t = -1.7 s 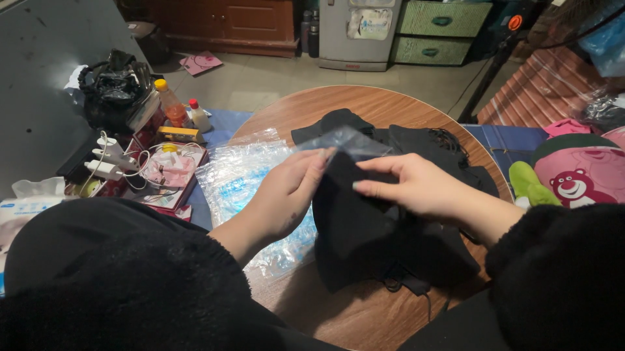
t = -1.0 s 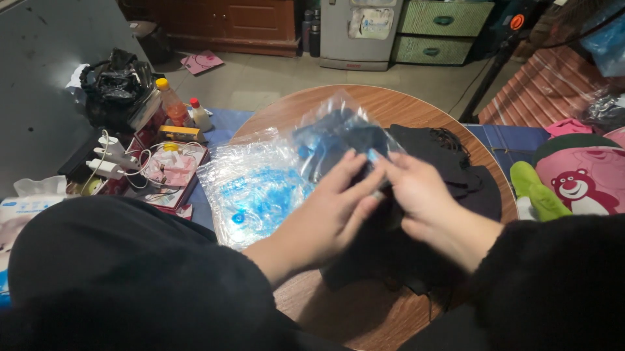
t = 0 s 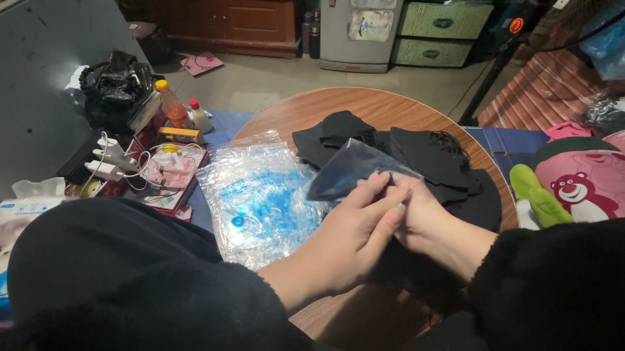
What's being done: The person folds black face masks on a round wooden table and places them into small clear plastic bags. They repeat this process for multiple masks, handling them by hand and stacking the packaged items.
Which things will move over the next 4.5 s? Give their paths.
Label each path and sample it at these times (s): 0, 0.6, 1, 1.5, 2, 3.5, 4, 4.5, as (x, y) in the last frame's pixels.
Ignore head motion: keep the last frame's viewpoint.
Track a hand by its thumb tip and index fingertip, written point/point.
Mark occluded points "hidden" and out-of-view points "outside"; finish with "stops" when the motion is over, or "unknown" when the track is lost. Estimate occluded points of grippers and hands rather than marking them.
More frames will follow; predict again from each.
clear plastic bag: (353, 170) (363, 196) (352, 185) (350, 165) (356, 187) (383, 168) hidden hidden
bundle of folded black face masks: (352, 180) (351, 192) (349, 185) (344, 165) (364, 192) (391, 168) hidden hidden
left hand: (394, 216)/(409, 189) (320, 157)/(321, 173) (344, 161)/(339, 179) (350, 170)/(350, 179) (358, 200)/(353, 206) (281, 149)/(296, 154) (302, 169)/(307, 174) (311, 185)/(320, 189)
right hand: (367, 175)/(365, 169) (353, 203)/(351, 181) (358, 187)/(354, 182) (376, 153)/(366, 153) (380, 151)/(371, 162) (426, 154)/(455, 154) unknown

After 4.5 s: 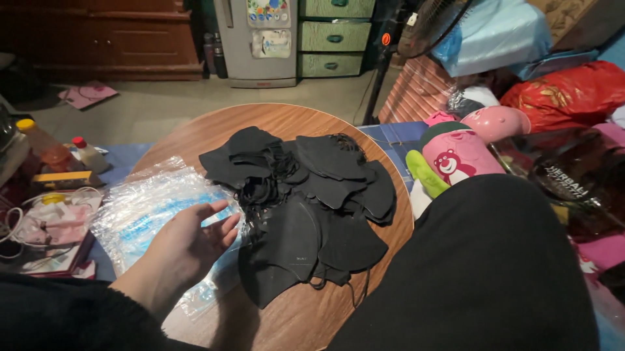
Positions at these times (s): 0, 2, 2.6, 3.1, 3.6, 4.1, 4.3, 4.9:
thick stack of black face masks: (332, 158) (332, 158) (332, 158) (319, 128) (320, 122) (294, 183) (290, 183) (276, 180)
left hand: (209, 207)/(223, 207) (239, 228)/(246, 233) (253, 226)/(251, 229) (263, 234)/(250, 238) (272, 231)/(261, 242) (270, 230)/(261, 239) (269, 229)/(258, 231) (203, 158)/(261, 183)

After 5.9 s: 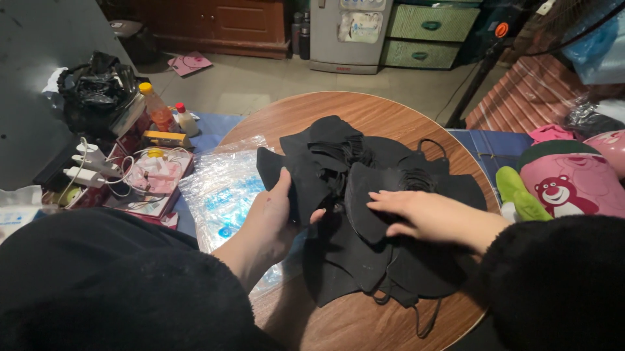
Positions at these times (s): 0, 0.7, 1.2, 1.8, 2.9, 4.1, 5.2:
small stack of folded black face masks: (293, 185) (337, 204) (352, 212) (353, 213) (311, 190) (348, 205) (352, 224)
black face mask: (373, 200) (360, 198) (357, 212) (357, 213) (314, 190) hidden hidden
black face mask: hidden hidden hidden hidden (376, 193) (352, 205) (354, 224)
left hand: (288, 163)/(298, 189) (337, 179)/(372, 205) (350, 193)/(369, 217) (352, 195)/(366, 220) (303, 171)/(312, 194) (353, 182)/(362, 210) (351, 208)/(355, 234)
right hand: (387, 231)/(371, 208) (370, 180)/(368, 168) (361, 190)/(354, 175) (361, 192)/(354, 182) (376, 200)/(378, 169) (359, 180)/(354, 165) (350, 200)/(334, 169)

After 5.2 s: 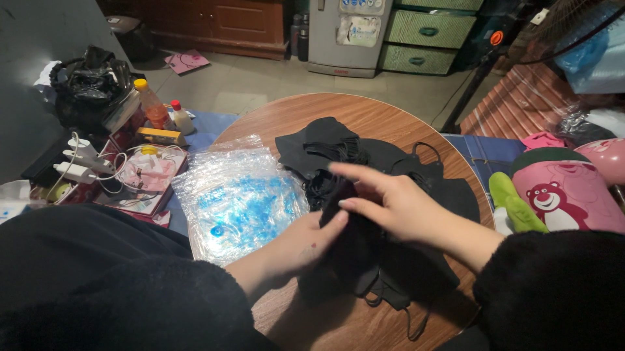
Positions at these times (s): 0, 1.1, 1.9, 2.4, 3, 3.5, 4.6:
small stack of folded black face masks: (347, 224) (306, 191) (328, 205) (338, 206) (344, 211) (341, 200) (316, 195)
black face mask: (349, 224) (308, 191) hidden hidden hidden hidden hidden
black face mask: hidden (374, 204) (346, 198) (341, 206) (344, 211) (341, 200) (318, 195)
left hand: (346, 208)/(349, 235) (297, 172)/(304, 195) (342, 169)/(347, 202) (349, 175)/(350, 203) (342, 209)/(338, 212) (333, 219)/(330, 214) (317, 186)/(318, 205)
right hand: (345, 200)/(330, 170) (380, 182)/(384, 173) (355, 180)/(362, 168) (350, 189)/(355, 179) (329, 193)/(340, 155) (326, 201)/(332, 168) (364, 216)/(372, 173)

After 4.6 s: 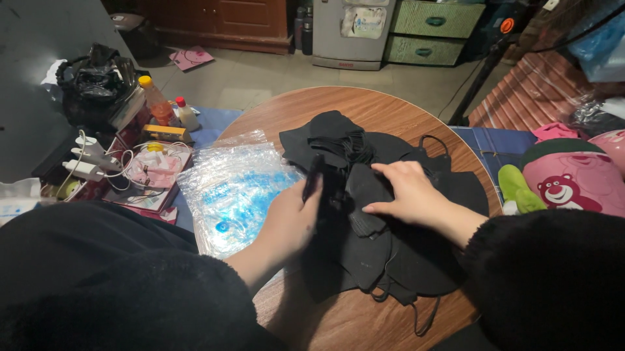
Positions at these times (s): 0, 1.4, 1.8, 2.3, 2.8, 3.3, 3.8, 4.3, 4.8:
small stack of folded black face masks: (318, 190) (304, 180) (312, 190) (340, 198) (344, 202) (343, 199) stops
black face mask: (320, 190) (306, 180) hidden hidden hidden hidden hidden hidden hidden
black face mask: (371, 195) (377, 189) (354, 180) (344, 198) (346, 202) (343, 199) stops
left hand: (319, 181)/(320, 200) (289, 157)/(314, 187) (316, 157)/(337, 192) (354, 176)/(354, 200) (352, 182)/(355, 212) (346, 208)/(343, 220) (336, 213)/(335, 207) (331, 212)/(328, 208) (330, 212)/(328, 212)
right hand: (368, 210)/(376, 167) (381, 167)/(388, 164) (371, 154)/(374, 139) (350, 175)/(345, 158) (354, 177)/(345, 164) (334, 199)/(321, 169) (334, 205)/(321, 175) (334, 208)/(330, 156) (334, 211)/(330, 160)

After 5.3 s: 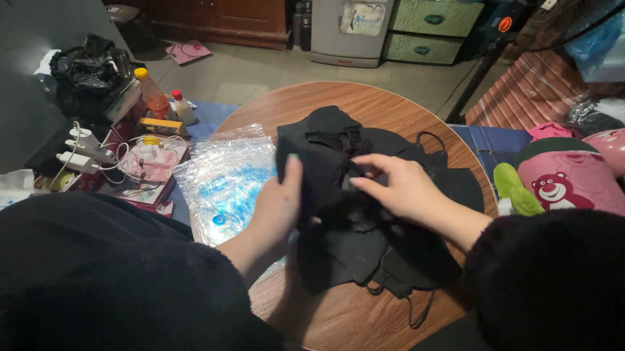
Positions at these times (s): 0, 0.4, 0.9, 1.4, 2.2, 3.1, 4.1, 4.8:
small stack of folded black face masks: (311, 177) (296, 178) (296, 181) (318, 188) (340, 201) (333, 199) (305, 178) (311, 181)
black face mask: (312, 177) (298, 178) (299, 181) hidden hidden hidden hidden hidden
black face mask: hidden (368, 194) (371, 190) (347, 187) (344, 201) (335, 199) (308, 178) hidden
black face mask: hidden hidden hidden hidden hidden hidden (368, 190) (349, 176)
left hand: (303, 150)/(306, 180) (286, 155)/(293, 185) (287, 153)/(294, 184) (333, 156)/(341, 190) (349, 177)/(348, 206) (344, 186)/(339, 216) (293, 148)/(303, 182) (326, 150)/(335, 186)
right hand: (355, 180)/(353, 156) (364, 204)/(377, 163) (369, 182)/(378, 168) (352, 164)/(353, 145) (344, 180)/(337, 162) (332, 190)/(321, 155) (368, 200)/(373, 164) (362, 151)/(364, 134)

